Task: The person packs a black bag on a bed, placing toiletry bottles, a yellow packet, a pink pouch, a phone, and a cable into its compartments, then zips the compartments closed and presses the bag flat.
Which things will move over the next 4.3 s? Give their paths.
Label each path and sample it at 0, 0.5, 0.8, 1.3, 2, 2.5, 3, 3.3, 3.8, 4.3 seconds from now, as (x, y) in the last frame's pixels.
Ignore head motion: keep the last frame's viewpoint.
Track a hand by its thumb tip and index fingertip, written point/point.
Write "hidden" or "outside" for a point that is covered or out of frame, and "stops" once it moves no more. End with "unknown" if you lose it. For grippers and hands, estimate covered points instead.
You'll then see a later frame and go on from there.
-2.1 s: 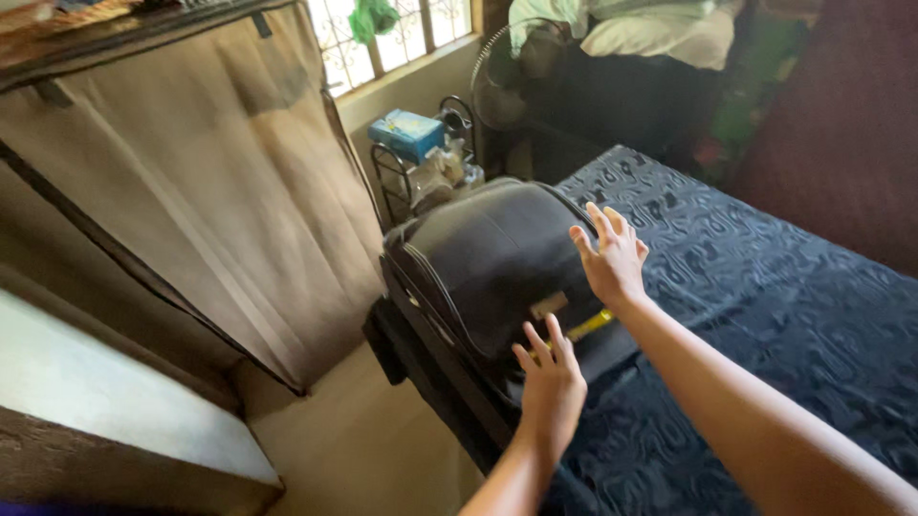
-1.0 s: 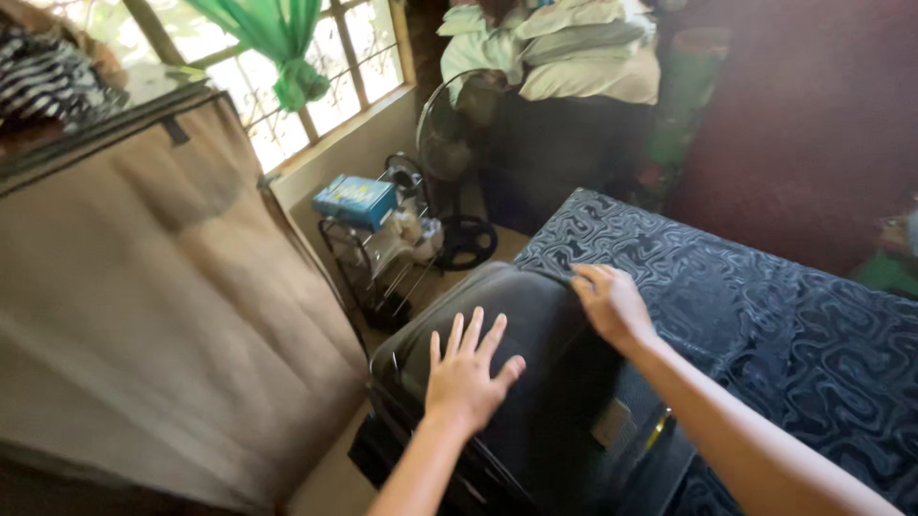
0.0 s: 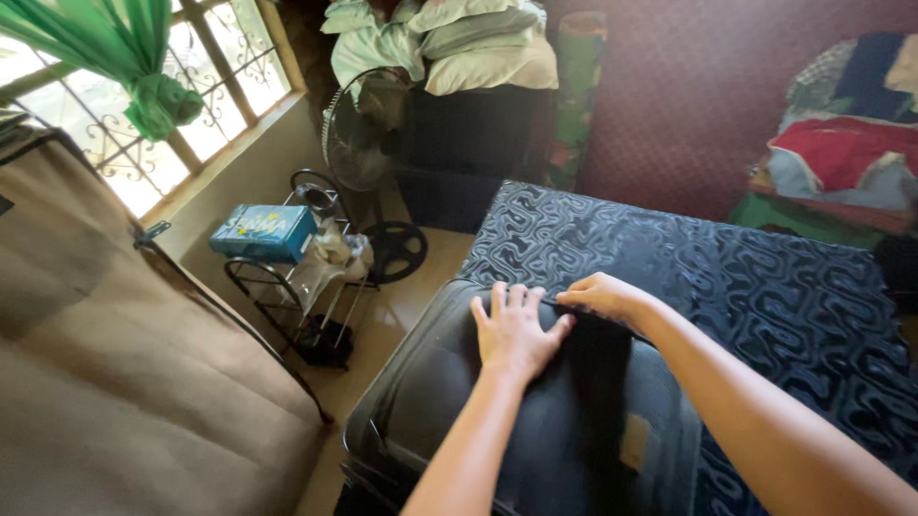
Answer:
black zippered bag: (524, 413) (502, 404) (499, 400) (509, 397) (517, 415) (518, 421) (519, 421) (515, 427) (516, 428) (530, 421)
left hand: (569, 322)/(535, 289) (550, 310)/(534, 300) (552, 309)/(533, 305) (553, 304)/(537, 307) (564, 311)/(548, 312) (567, 316)/(553, 311) (577, 324)/(564, 308) (579, 323)/(559, 308) (576, 319)/(563, 312) (446, 287)/(440, 310)
right hand: (559, 297)/(564, 311) (495, 295)/(472, 292) (475, 294)/(466, 293) (511, 401)/(529, 396) outside/(492, 488) outside/(509, 468) outside/(538, 465) (650, 396)/(669, 378) (638, 382)/(675, 365) (685, 375)/(659, 403)

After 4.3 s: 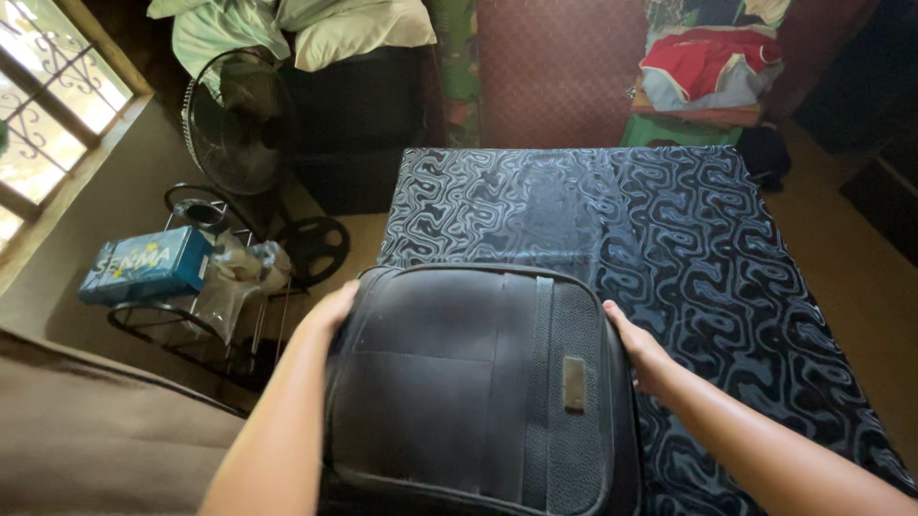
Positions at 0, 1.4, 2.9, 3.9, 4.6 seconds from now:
black zippered bag: (480, 390) (519, 277) (540, 269) (534, 266) (532, 268)
left hand: (363, 278)/(364, 303) (409, 225)/(412, 243) (605, 290)/(604, 228) (570, 301)/(594, 271) (577, 306)/(593, 276)
right hand: (611, 305)/(595, 336) (651, 216)/(661, 256) (575, 361)/(572, 332) (428, 303)/(423, 295) (453, 307)/(456, 305)

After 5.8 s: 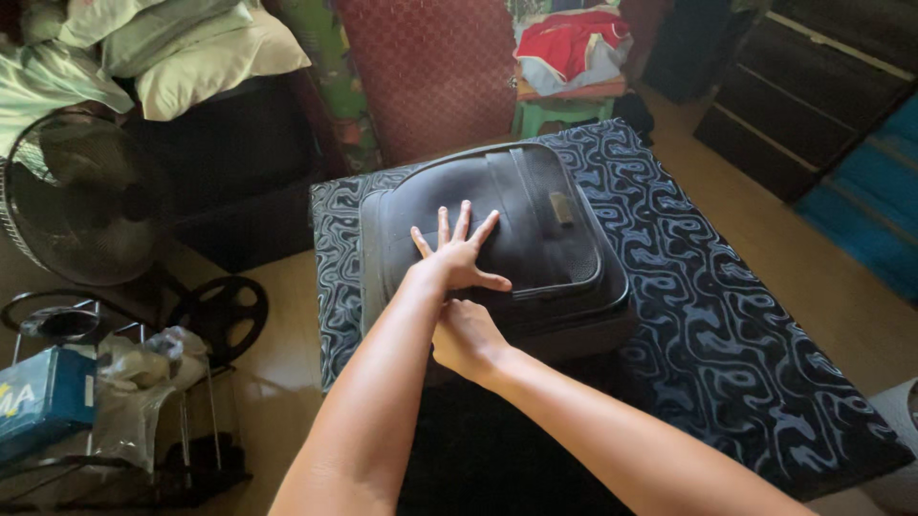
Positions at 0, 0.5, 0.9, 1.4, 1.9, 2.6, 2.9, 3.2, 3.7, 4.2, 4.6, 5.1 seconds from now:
left hand: (507, 296)/(494, 213) (506, 298)/(495, 214) (507, 297)/(495, 216) (505, 285)/(504, 225) (467, 351)/(478, 259) (462, 342)/(478, 265) (467, 304)/(476, 262) (466, 306)/(468, 264) (448, 309)/(456, 266) (532, 319)/(552, 249) (561, 277)/(565, 241) (555, 286)/(561, 249)
right hand: (431, 334)/(425, 320) (466, 323)/(467, 323) (471, 330)/(468, 325) (479, 322)/(484, 323) (480, 324)/(485, 325) (475, 313)/(481, 308) (474, 315)/(480, 312) (482, 314)/(491, 316) (587, 278)/(598, 282) (589, 282)/(597, 286) (591, 293)/(607, 298) (612, 276)/(626, 280)

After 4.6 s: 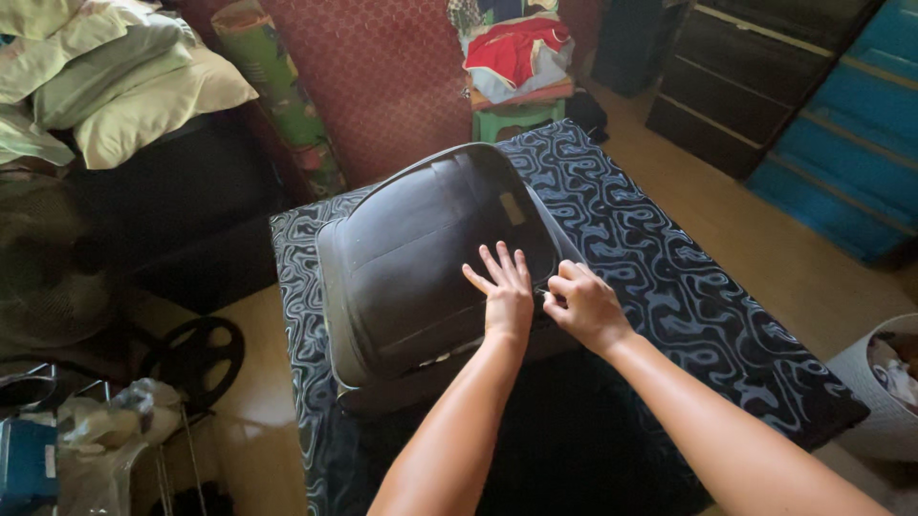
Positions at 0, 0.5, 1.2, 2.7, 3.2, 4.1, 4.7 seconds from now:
black zippered bag: (445, 269) (441, 269) (450, 249) (446, 267) stops
left hand: (519, 283)/(519, 248) (514, 292)/(517, 255) (497, 195)/(468, 154) (459, 165)/(455, 169) (457, 169)/(453, 177) (456, 167)/(457, 175) (392, 169)/(382, 187)
right hand: (546, 296)/(561, 299) (565, 276)/(579, 279) (561, 239)/(562, 236) (531, 183)/(534, 179) (509, 170)/(513, 165) (480, 155)/(473, 152) (479, 165)/(478, 167)

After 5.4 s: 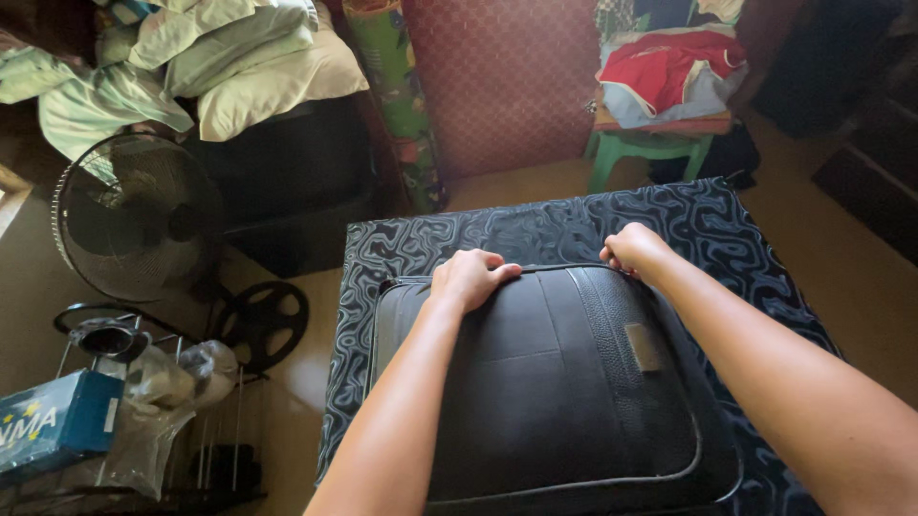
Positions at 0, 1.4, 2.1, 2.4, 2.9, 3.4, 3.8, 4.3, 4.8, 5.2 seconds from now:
left hand: (520, 268)/(504, 264) (527, 254)/(516, 257) (503, 255)/(489, 255) (496, 253)/(485, 253) (483, 253)/(471, 253) (448, 257)/(429, 258) (421, 262)/(408, 265) (401, 259)/(394, 266) (404, 279)/(395, 255) (421, 274)/(411, 267)
right hand: (610, 245)/(605, 259) (539, 252)/(533, 252) (539, 261)/(538, 261) (539, 260)/(539, 259) (542, 261)/(540, 260) (542, 260)/(540, 259) (539, 259)/(537, 257) (541, 258)/(539, 257) (549, 258)/(547, 259) (480, 267)/(483, 269)

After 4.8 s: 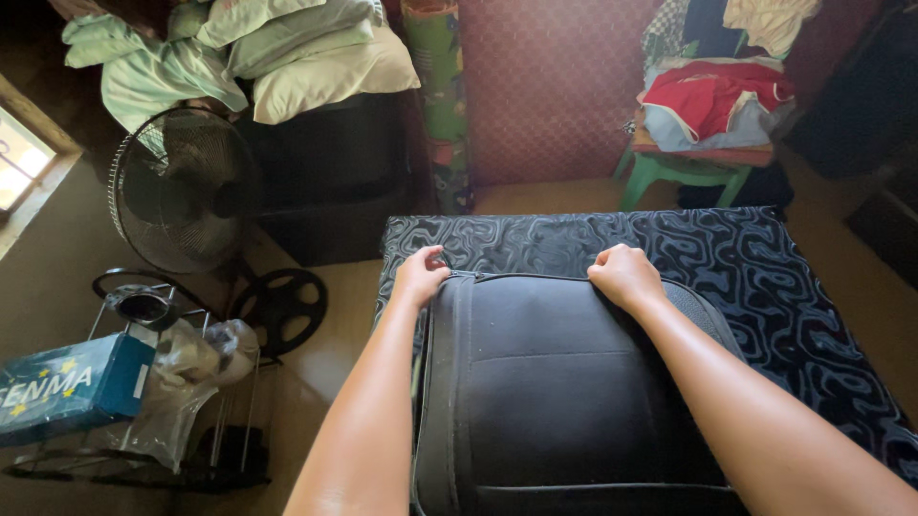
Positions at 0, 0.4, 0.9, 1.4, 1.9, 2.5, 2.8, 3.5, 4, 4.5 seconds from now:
black zippered bag: (574, 394) (588, 402) (600, 401) (605, 400) (593, 393) (598, 381) (590, 389) (585, 378) (607, 379) (604, 376)
left hand: (445, 274)/(438, 249) (465, 271)/(454, 263) (459, 264)/(443, 265) (449, 265)/(439, 265) (455, 268)/(444, 282) (459, 261)/(459, 277) (453, 273)/(450, 291) (451, 270)/(460, 267) (448, 265)/(449, 261) (446, 284)/(441, 293)
right hand: (600, 271)/(595, 272) (534, 271)/(535, 273) (474, 283)/(472, 283) (475, 276)/(478, 280) (425, 374)/(426, 371) (423, 349)/(439, 345) (421, 359)/(438, 353) (426, 354)/(441, 352) (458, 268)/(468, 258) (454, 262)/(457, 254)

